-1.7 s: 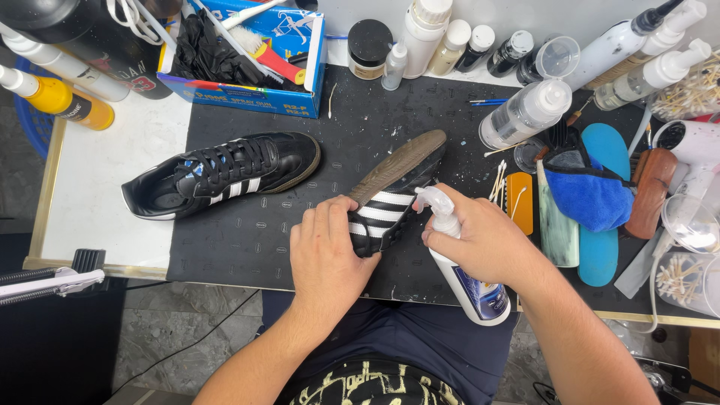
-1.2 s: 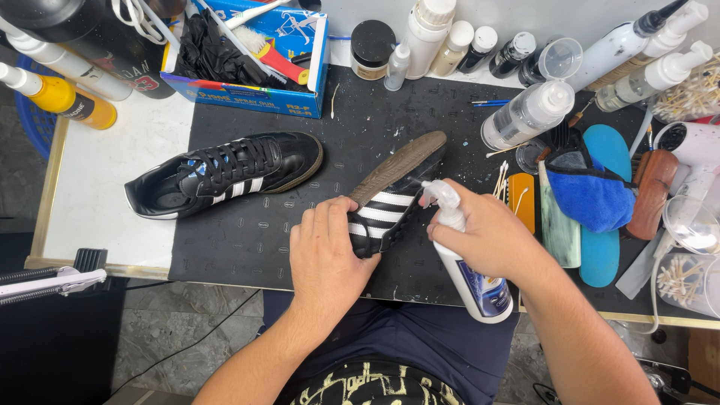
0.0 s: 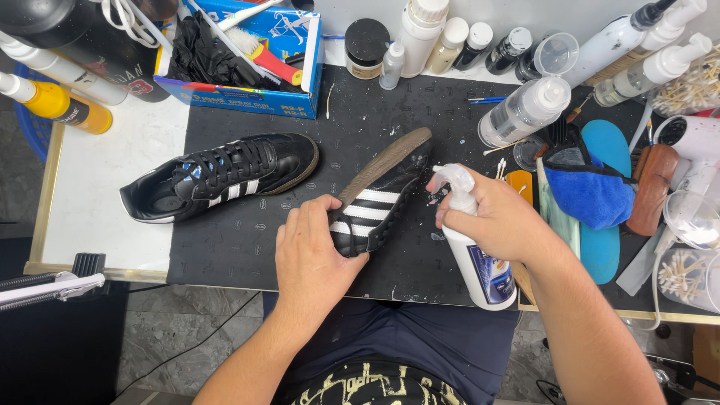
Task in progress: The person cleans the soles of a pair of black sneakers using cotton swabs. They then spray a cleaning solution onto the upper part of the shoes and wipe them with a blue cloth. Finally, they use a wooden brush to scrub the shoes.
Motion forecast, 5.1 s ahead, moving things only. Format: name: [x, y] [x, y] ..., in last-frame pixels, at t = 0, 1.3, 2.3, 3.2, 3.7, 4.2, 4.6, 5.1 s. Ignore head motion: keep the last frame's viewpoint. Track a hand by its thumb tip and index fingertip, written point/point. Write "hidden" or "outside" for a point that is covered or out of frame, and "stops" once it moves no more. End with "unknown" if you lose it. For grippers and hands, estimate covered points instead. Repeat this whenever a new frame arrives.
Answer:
black sneaker with white stripes: [369, 207] [364, 215] [356, 229] [352, 215] [342, 211] [353, 202] [352, 230] [347, 238]
white spray bottle with dark blue label: [479, 252] [484, 250] [490, 254] [480, 285] [472, 143] [468, 133] stops
blue and grey cloth: [587, 187] [587, 187] [587, 187] [587, 187] [587, 187] [586, 179] [528, 242] [394, 246]
left hand: [365, 252]/[336, 202] [347, 258]/[341, 215] [323, 233]/[342, 220] [317, 208]/[337, 207] [320, 231]/[319, 208] [360, 250]/[328, 176] [353, 258]/[336, 195] [338, 268]/[343, 200]
right hand: [443, 216]/[433, 193] [451, 220]/[438, 192] [459, 225]/[444, 196] [440, 259]/[426, 233] [465, 116]/[497, 72] [577, 192]/[601, 166] [559, 253]/[573, 250] [389, 234]/[394, 214]

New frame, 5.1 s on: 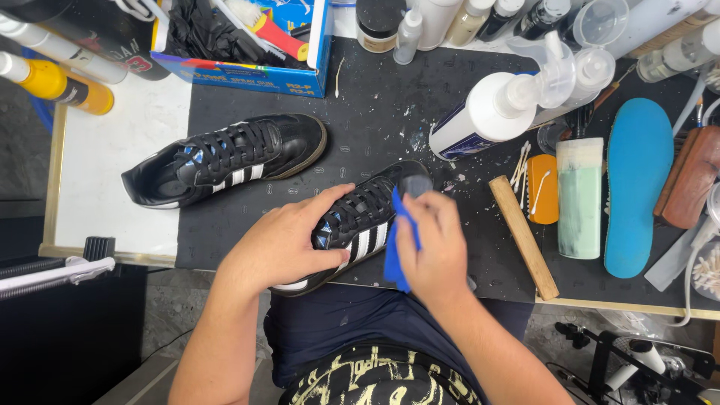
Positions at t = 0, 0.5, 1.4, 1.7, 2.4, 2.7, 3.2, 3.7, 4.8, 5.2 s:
black sneaker with white stripes: [351, 228] [346, 231] [347, 225] [347, 233] [344, 219] [341, 202] [342, 197] [327, 200] [318, 203] [318, 213]
blue and grey cloth: [402, 239] [404, 257] [402, 236] [409, 230] [427, 241] [471, 239] [465, 233] [472, 229] [489, 215] [489, 215]
long wooden brush: [523, 237] [523, 237] [523, 237] [523, 237] [523, 237] [523, 237] hidden hidden [621, 270] [423, 252]
left hand: [341, 260]/[348, 187] [339, 260]/[349, 188] [339, 274]/[338, 205] [347, 271]/[341, 223] [338, 267]/[333, 208] [332, 236]/[329, 174] [348, 194]/[335, 179] [303, 209]/[292, 210] [308, 216]/[286, 212] [306, 213]/[292, 203]
right hand: [397, 225]/[403, 204] [397, 232]/[401, 216] [401, 217]/[400, 196] [377, 230]/[372, 212] [454, 215]/[448, 202] [517, 217]/[505, 207] [469, 220]/[468, 204] [503, 201]/[492, 194] [620, 299]/[648, 277] [430, 274]/[440, 233]

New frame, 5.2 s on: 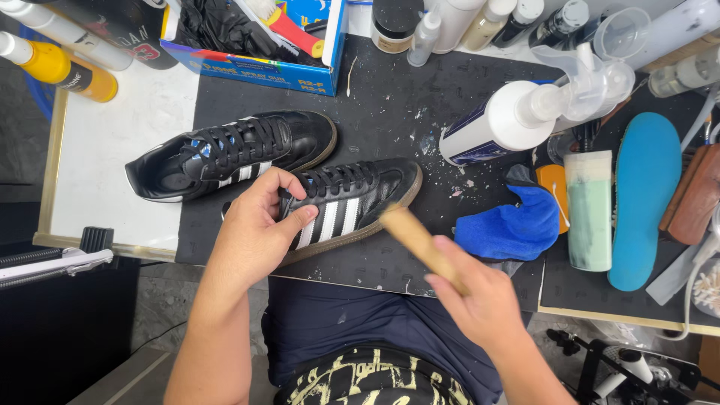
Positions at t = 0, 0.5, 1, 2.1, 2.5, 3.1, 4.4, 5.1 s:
black sneaker with white stripes: [326, 210] [324, 209] [307, 192] [54, 142] [153, 229] [106, 161] [287, 209] [320, 218]
black sneaker with white stripes: [231, 154] [231, 154] [231, 154] [231, 154] [231, 154] [281, 147] [253, 150] [268, 182]
long wooden brush: [430, 252] [432, 222] [419, 189] [407, 229] [370, 236] [392, 266] stops
left hand: [313, 210]/[300, 199] [313, 209]/[299, 199] [313, 234]/[314, 237] [77, 174]/[70, 168] [157, 265]/[147, 261] [103, 195]/[90, 192] [285, 234]/[274, 220] [267, 252]/[254, 248]
right hand: [436, 275]/[449, 234] [443, 247]/[455, 211] [437, 214]/[451, 178] [447, 236]/[452, 208] [417, 213]/[428, 169] [340, 128]/[341, 102] [366, 240]/[388, 168] [360, 223]/[377, 184]

